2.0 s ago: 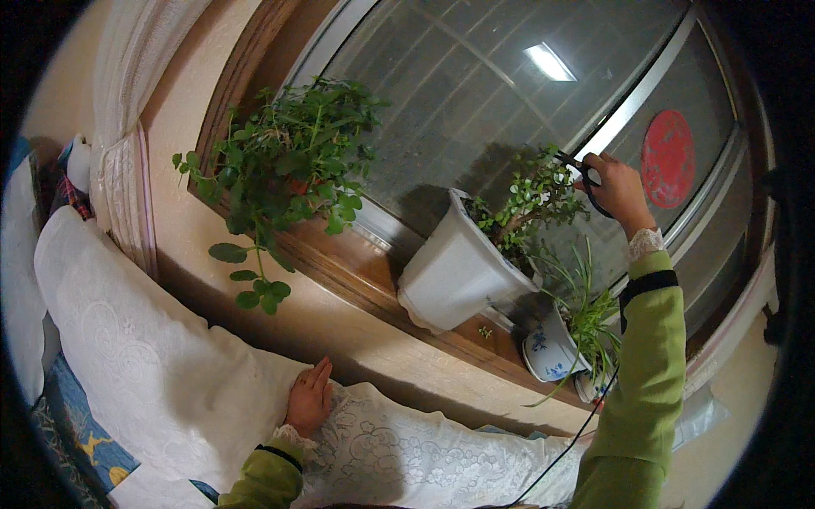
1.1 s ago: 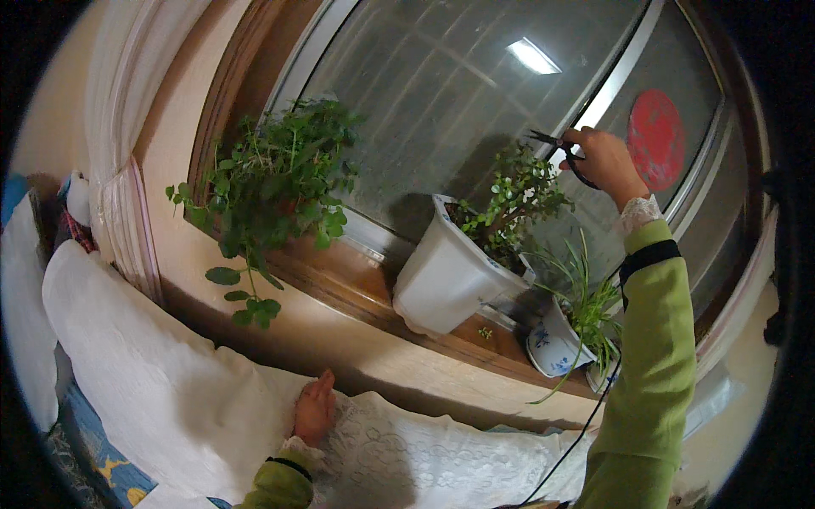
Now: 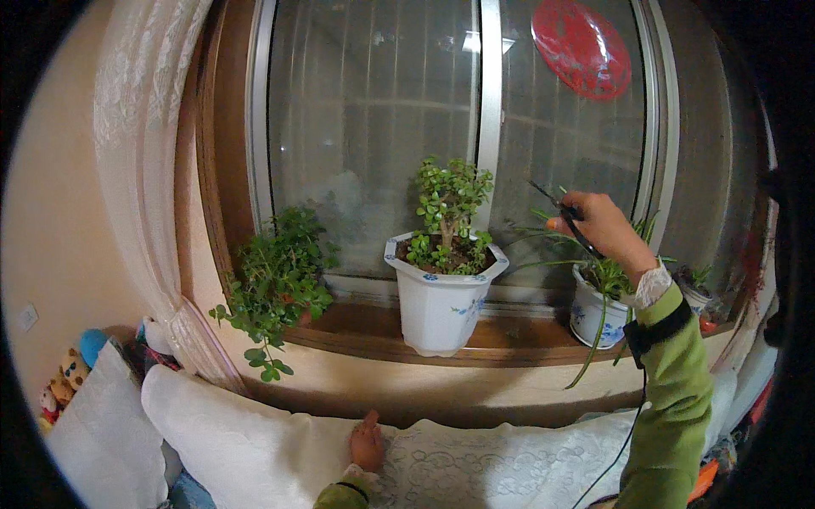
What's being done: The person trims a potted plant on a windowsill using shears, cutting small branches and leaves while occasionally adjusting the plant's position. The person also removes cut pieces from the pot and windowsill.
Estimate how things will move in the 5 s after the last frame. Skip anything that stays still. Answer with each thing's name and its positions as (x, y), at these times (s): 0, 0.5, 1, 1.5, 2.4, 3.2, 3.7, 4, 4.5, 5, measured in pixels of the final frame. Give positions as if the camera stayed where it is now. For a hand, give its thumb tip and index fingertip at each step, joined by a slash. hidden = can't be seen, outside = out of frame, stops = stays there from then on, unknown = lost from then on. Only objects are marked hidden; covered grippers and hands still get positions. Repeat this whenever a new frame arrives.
black scissors: (567, 214) (568, 226) (560, 202) (563, 212) (540, 197) (540, 193) (542, 175) (550, 174) (546, 200) (524, 203)
right hand: (552, 222)/(572, 212) (553, 222)/(565, 244) (541, 200)/(552, 215) (548, 213)/(558, 223) (525, 204)/(543, 200) (524, 203)/(538, 202) (529, 184)/(542, 185) (541, 180)/(558, 183) (535, 214)/(551, 197) (514, 215)/(533, 197)

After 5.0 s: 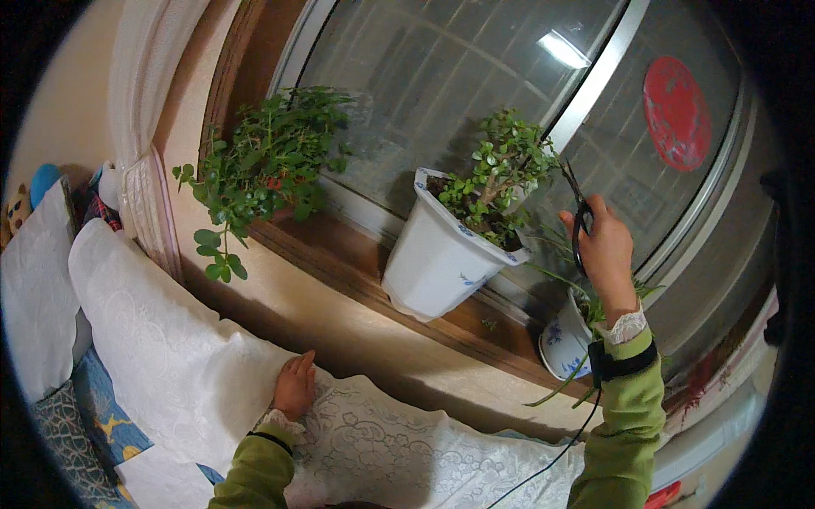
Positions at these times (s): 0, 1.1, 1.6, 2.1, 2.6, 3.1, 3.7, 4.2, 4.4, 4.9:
black scissors: (581, 207) (569, 208) (571, 206) (592, 210) (591, 215) (561, 206) (569, 211) (587, 223) (600, 224) (655, 207)
left hand: (312, 369)/(310, 353) (309, 369)/(309, 354) (310, 368)/(310, 353) (308, 367)/(307, 353) (305, 365)/(305, 350) (297, 363)/(297, 350) (295, 364)/(295, 352) (306, 363)/(305, 349) (306, 364)/(304, 353) (321, 372)/(320, 356)
right hand: (566, 214)/(590, 207) (555, 213)/(575, 210) (558, 214)/(579, 209) (582, 209)/(588, 211) (582, 206)/(578, 225) (549, 210)/(559, 214) (557, 214)/(567, 220) (576, 217)/(580, 225) (590, 220)/(588, 228) (656, 201)/(648, 211)

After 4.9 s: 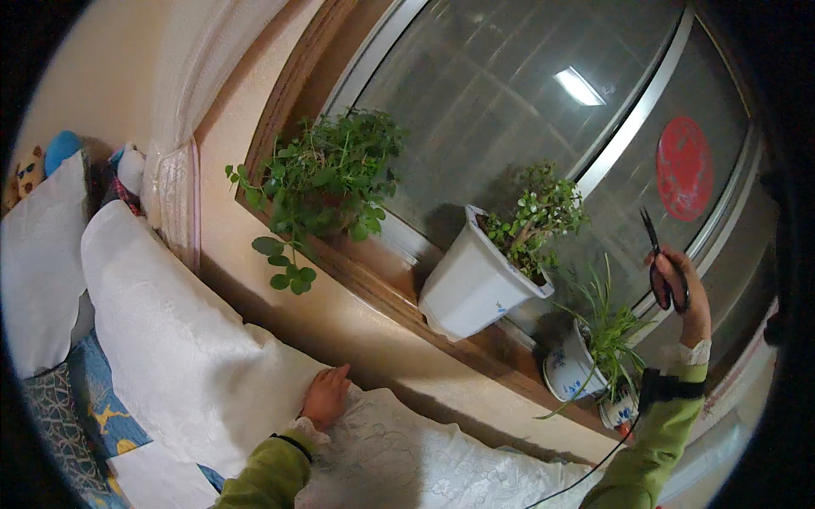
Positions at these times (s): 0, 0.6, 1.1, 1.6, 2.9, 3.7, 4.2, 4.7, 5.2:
black scissors: (658, 258) (631, 181) (585, 152) (570, 156) (556, 164) (554, 166) (566, 151) (615, 158) (650, 243)
left hand: (346, 383)/(346, 367) (354, 386)/(357, 371) (358, 392)/(360, 375) (359, 393)/(360, 374) (351, 397)/(356, 385) (348, 400)/(355, 377) (346, 395)/(353, 381) (344, 391)/(352, 373) (340, 385)/(347, 371)
right hand: (660, 254)/(652, 261) (617, 172)/(628, 195) (567, 142)/(591, 174) (554, 162)/(570, 170) (533, 164)/(560, 182) (529, 172)/(559, 180) (536, 149)/(572, 170) (592, 142)/(617, 176) (638, 226)/(645, 257)

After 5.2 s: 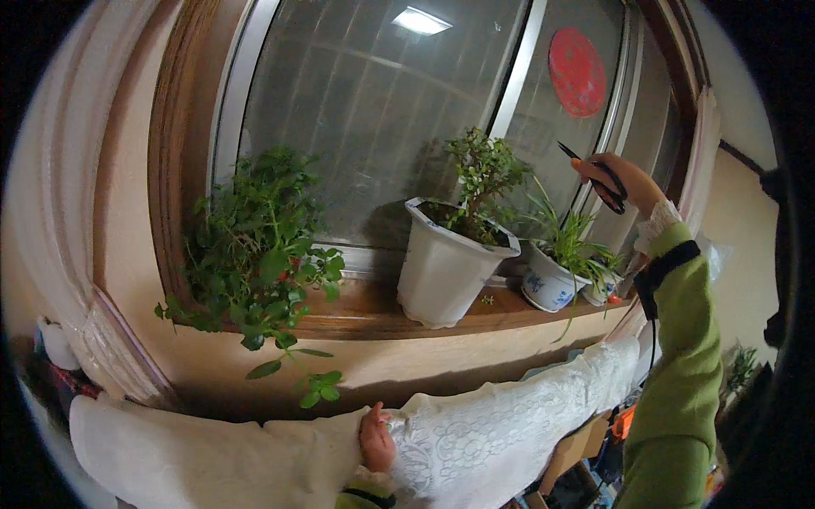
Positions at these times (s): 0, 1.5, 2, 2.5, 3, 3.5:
black scissors: (593, 171) (597, 247) (594, 203) (543, 134) (514, 116) (529, 128)
left hand: (383, 421)/(380, 406) (372, 416)/(362, 405) (378, 418)/(371, 407) stops
right hand: (579, 161)/(591, 182) (585, 249)/(585, 257) (590, 202)/(585, 206) (533, 147)/(542, 138) (508, 134)/(513, 116) (516, 127)/(535, 142)

